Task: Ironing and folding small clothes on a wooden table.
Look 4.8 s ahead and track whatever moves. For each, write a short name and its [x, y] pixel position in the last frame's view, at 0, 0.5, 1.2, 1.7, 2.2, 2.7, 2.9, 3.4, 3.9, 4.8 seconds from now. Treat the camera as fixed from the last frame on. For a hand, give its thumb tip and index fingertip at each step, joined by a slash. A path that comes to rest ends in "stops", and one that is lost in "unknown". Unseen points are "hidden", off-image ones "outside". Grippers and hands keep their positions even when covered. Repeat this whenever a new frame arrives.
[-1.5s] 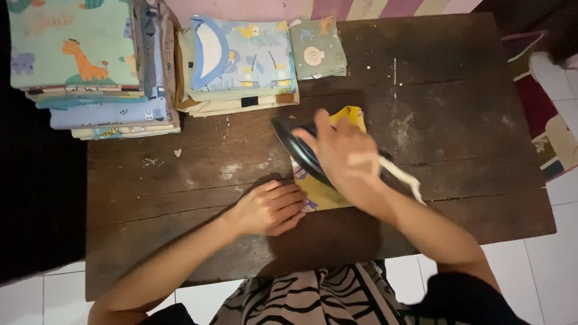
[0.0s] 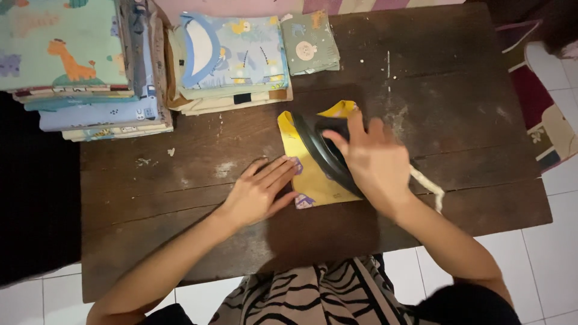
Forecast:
black electric iron: [339, 155] [347, 163] [329, 176] [340, 166] [318, 149] [340, 180] [353, 186] [433, 123] [432, 116] [442, 114]
folded yellow baby shirt: [323, 155] [323, 155] [323, 155] [323, 155] [323, 155] [323, 155] [323, 155] [314, 142] [319, 147] [283, 78]
left hand: [297, 190]/[296, 169] [247, 150]/[259, 154] [239, 144]/[251, 149] [239, 143]/[251, 149] [238, 142]/[250, 148] [240, 143]/[252, 148] [266, 138]/[269, 137] [316, 128]/[297, 96] [304, 136]/[291, 116] [279, 86]/[257, 54]
right hand: [321, 134]/[357, 117] [339, 158]/[371, 153] [307, 181]/[334, 171] [334, 160]/[358, 157] [298, 134]/[328, 131] [324, 194]/[344, 179] [338, 193]/[359, 178] [425, 88]/[451, 93] [422, 81]/[446, 87] [347, 67]/[351, 66]

